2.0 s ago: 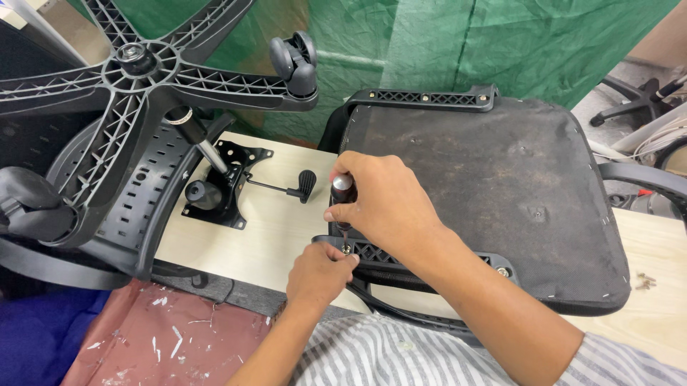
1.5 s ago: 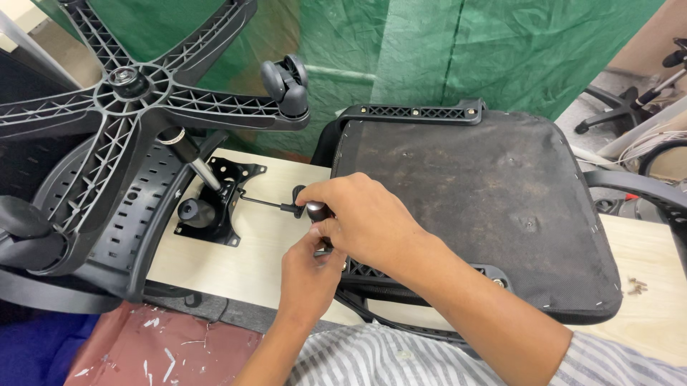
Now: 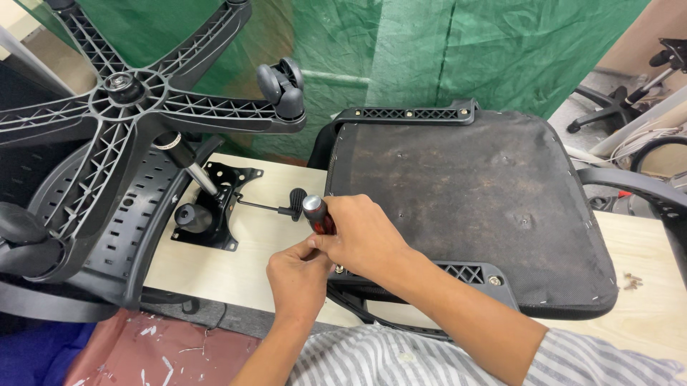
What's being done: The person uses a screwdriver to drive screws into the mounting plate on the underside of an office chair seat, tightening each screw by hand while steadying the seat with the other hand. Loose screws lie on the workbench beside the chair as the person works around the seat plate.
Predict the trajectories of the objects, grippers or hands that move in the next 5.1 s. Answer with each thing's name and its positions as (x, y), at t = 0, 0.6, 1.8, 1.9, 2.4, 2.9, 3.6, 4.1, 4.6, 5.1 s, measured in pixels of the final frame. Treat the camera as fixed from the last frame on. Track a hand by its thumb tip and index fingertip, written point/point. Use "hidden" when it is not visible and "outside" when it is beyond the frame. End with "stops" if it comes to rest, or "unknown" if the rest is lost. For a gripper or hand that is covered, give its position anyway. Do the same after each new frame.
red and black screwdriver: (319, 219) (320, 217) hidden hidden (346, 231) (348, 225) (315, 219) (286, 220) stops
brass-colored screw: (339, 268) (339, 268) (339, 268) (339, 268) (346, 266) (342, 264) (311, 253) (280, 259) stops
left hand: (326, 248)/(333, 240) (345, 260)/(332, 239) (331, 237)/(320, 254) (332, 237)/(323, 253) (339, 226)/(328, 253) (340, 226)/(326, 250) (323, 212)/(303, 234) (302, 215)/(284, 244) (300, 213)/(282, 236) (298, 220)/(285, 233)
right hand: (313, 242)/(330, 232) (318, 241)/(323, 210) (336, 239)/(348, 217) (340, 242)/(347, 223) (346, 229)/(354, 221) (356, 223)/(368, 207) (318, 214)/(332, 204) (291, 216)/(304, 203) (289, 220)/(294, 210) (283, 209)/(300, 198)

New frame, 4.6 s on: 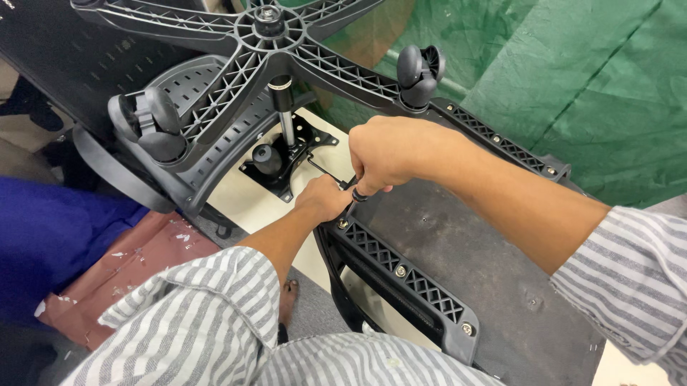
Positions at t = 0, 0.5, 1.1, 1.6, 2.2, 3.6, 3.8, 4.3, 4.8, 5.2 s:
red and black screwdriver: (360, 194) (361, 191) (354, 186) (360, 183) (357, 192) (365, 195) (363, 199) (358, 209) (370, 203) (372, 211)
brass-colored screw: (342, 224) (346, 223) (347, 217) (350, 224) (348, 224) (349, 227) (350, 226) (354, 228) (358, 227) (361, 227)
left hand: (364, 190)/(335, 202) (359, 195)/(339, 200) (360, 190)/(342, 189) (354, 196)/(348, 198) (362, 195)/(350, 195) (371, 195)/(338, 203) (364, 208)/(340, 205) (352, 204)/(340, 199) (369, 195)/(344, 207) (368, 210)/(343, 208)
right hand: (369, 195)/(376, 187) (367, 181)/(387, 179) (365, 191)/(362, 169) (373, 189)/(375, 175) (366, 195)/(363, 181) (377, 204)/(367, 192) (385, 204)/(386, 196) (355, 196)/(378, 187) (379, 204)/(381, 198) (383, 216)/(386, 203)

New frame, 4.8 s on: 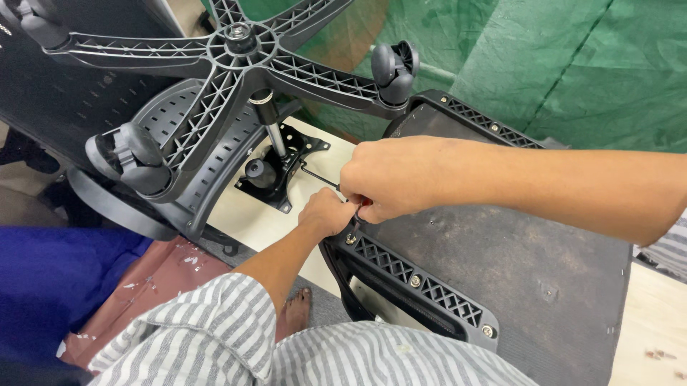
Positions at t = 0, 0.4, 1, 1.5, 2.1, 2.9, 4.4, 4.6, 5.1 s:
red and black screwdriver: (360, 212) (363, 220) (394, 199) (390, 201) (393, 199) (397, 200) (401, 199) (394, 204) (453, 222)
brass-colored screw: (351, 238) (356, 237) (364, 241) (374, 243) (373, 245) (372, 242) (388, 244) (387, 246) (407, 247)
left hand: (363, 201)/(340, 216) (364, 216)/(340, 216) (364, 202)/(342, 221) (362, 207)/(340, 219) (361, 209)/(335, 218) (369, 208)/(336, 222) (373, 203)/(334, 216) (365, 206)/(334, 216) (375, 206)/(343, 223)
right hand: (369, 212)/(370, 205) (375, 223)/(375, 210) (379, 227)/(380, 197) (386, 219)/(377, 189) (378, 206)/(385, 176) (381, 214)/(389, 189) (379, 213)/(402, 166) (383, 217)/(388, 175) (467, 164)/(478, 173)

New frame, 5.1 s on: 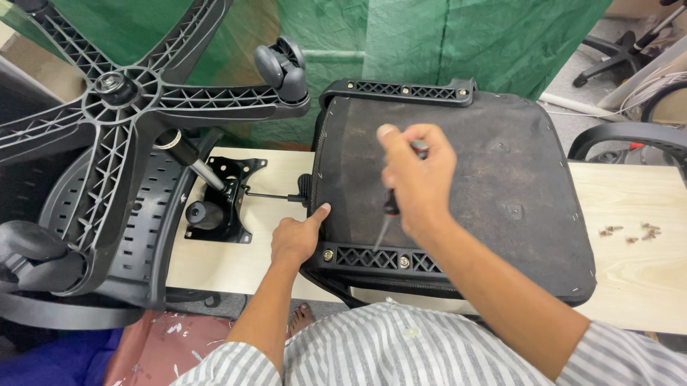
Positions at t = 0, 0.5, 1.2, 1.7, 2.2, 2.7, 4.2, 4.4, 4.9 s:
red and black screwdriver: (394, 198) (548, 231) (631, 253) (624, 238) (556, 178) (376, 165) (343, 191) (351, 194) (347, 201)
black chair seat with armrests: (447, 191) (445, 185) (449, 181) (462, 174) (469, 185) (464, 196) stops
brass-colored screw: (327, 255) (327, 255) (327, 255) (327, 255) (327, 255) (327, 255) (341, 254) stops
left hand: (326, 209)/(305, 236) (325, 208)/(300, 233) (323, 195)/(294, 215) (342, 189)/(308, 208) (324, 188)/(323, 216) (329, 207)/(327, 214) (332, 213)/(324, 225) stops
right hand: (383, 139)/(398, 143) (517, 186)/(547, 206) (562, 212)/(584, 232) (566, 197)/(590, 213) (547, 123)/(562, 140) (369, 168)/(386, 136) (337, 197)/(343, 151) (354, 194)/(338, 160) (326, 216)/(327, 189)

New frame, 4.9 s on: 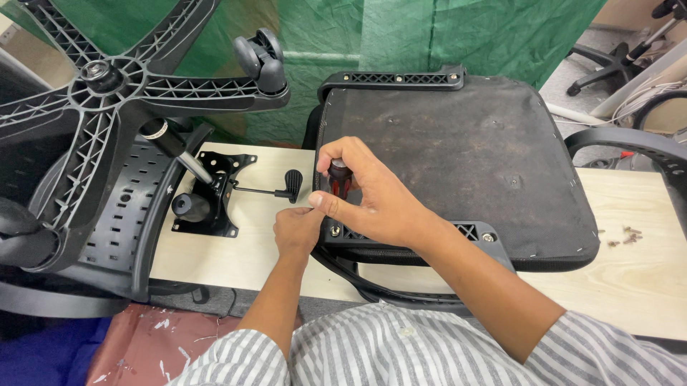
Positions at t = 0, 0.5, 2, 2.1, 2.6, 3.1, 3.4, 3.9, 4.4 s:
red and black screwdriver: (339, 184) (338, 177) (323, 187) (325, 182) (331, 182) (326, 182) (328, 187) (331, 179) (327, 180)
left hand: (327, 203)/(319, 216) (334, 203)/(324, 224) (321, 221)/(298, 230) (322, 223)/(309, 232) (324, 229)/(340, 243) (317, 232)/(323, 240) (315, 232)/(316, 239) (321, 229)/(319, 238) (319, 230)/(311, 236)
right hand: (318, 198)/(320, 173) (334, 185)/(335, 139) (315, 201)/(322, 169) (319, 196)/(322, 166) (312, 195)/(328, 163) (313, 201)/(323, 174) (327, 199)/(322, 173) (314, 203)/(316, 172) (320, 208)/(326, 187)

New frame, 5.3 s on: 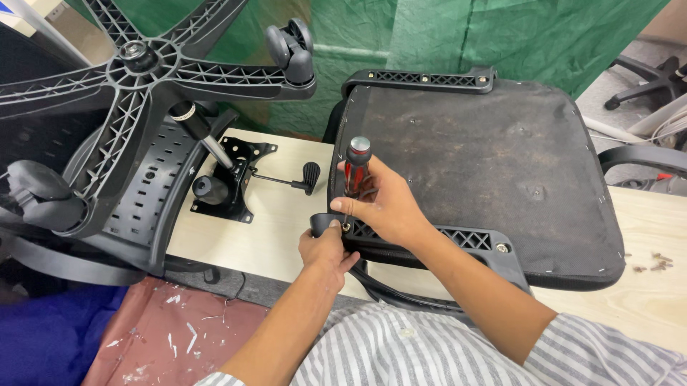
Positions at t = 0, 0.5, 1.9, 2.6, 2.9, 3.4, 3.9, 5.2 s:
red and black screwdriver: (355, 174) (359, 166) (347, 168) (348, 172) (324, 181) (334, 176) (344, 172) (337, 176)
left hand: (335, 221)/(326, 227) (335, 221)/(314, 227) (345, 231)/(323, 239) (348, 232)/(339, 223) (347, 237)/(334, 216) (350, 237)/(340, 223) stops
right hand: (335, 206)/(343, 172) (352, 197)/(346, 168) (343, 198)/(342, 179) (329, 197)/(340, 176) (326, 208)/(328, 183) (337, 205)/(328, 188) (327, 199)/(339, 182) (333, 196)/(325, 133)

